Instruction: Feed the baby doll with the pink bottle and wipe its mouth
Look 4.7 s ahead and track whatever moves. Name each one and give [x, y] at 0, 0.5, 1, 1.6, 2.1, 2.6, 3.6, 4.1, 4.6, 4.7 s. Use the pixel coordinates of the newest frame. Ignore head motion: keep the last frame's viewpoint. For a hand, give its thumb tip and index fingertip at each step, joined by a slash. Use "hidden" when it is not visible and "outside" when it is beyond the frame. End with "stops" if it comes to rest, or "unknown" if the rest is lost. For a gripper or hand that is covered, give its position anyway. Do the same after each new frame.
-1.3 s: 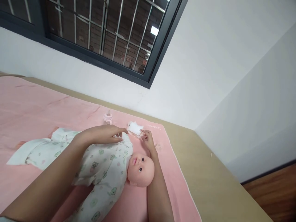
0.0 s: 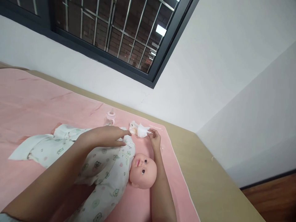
white wipe: [143, 131] [149, 143] [141, 156] [137, 157] [130, 174] [130, 168] [135, 158] [136, 166] stops
left hand: [123, 142]/[130, 137] [137, 137]/[141, 128] [138, 159]/[133, 155] [144, 154]/[135, 154] [128, 161]/[125, 163] [124, 152]/[126, 159] [129, 148]/[131, 155] [129, 155]/[129, 161] stops
right hand: [148, 132]/[150, 129] [150, 134]/[150, 126] [148, 152]/[145, 138] [147, 145]/[151, 123] [150, 134]/[149, 131] [145, 139]/[144, 138] [144, 141]/[143, 139] stops

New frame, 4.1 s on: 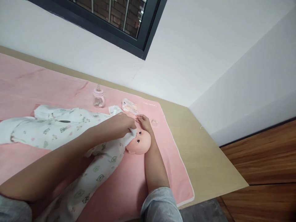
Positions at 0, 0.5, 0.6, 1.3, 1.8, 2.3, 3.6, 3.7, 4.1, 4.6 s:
white wipe: [130, 136] [130, 138] [130, 137] [130, 133] [126, 143] [127, 135] [130, 135] [130, 134] [128, 108] [127, 111]
left hand: [123, 128]/[124, 133] [125, 129]/[125, 133] [125, 129]/[125, 132] [124, 124]/[123, 127] [117, 133]/[119, 137] [122, 126]/[122, 130] [124, 127]/[125, 128] [123, 126]/[124, 127] [121, 109]/[125, 110] [116, 108]/[124, 109]
right hand: [138, 116]/[137, 116] [138, 116]/[137, 116] [138, 116]/[137, 116] [138, 117]/[137, 116] [137, 117]/[137, 116] [137, 117]/[137, 116] [137, 117]/[137, 116] [137, 117]/[137, 116] [140, 107]/[139, 104] [120, 113]/[124, 111]

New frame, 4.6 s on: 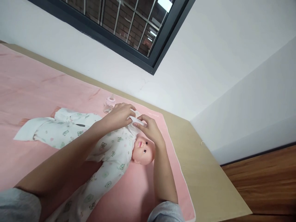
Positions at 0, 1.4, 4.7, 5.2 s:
white wipe: [136, 120] [134, 113] stops
left hand: [129, 118]/[135, 119] [105, 116]/[112, 107] unknown
right hand: [133, 123]/[135, 121] [140, 112]/[139, 111] [150, 126]/[149, 124] [162, 131]/[163, 127]

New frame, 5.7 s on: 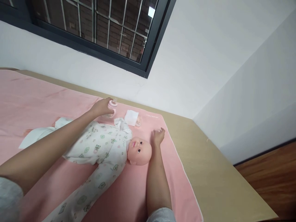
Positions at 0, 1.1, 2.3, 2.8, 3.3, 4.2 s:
pink baby bottle: [111, 108] [130, 117] [159, 130] stops
clear bottle cap: [157, 133] [139, 115] [163, 125] stops
left hand: [112, 111]/[113, 103] [132, 122]/[129, 107] [127, 191]/[138, 182] unknown
right hand: [156, 130]/[161, 127] [123, 118]/[141, 107] [157, 127]/[168, 120] [157, 128]/[168, 126] [169, 133]/[165, 131] [168, 134]/[166, 134]

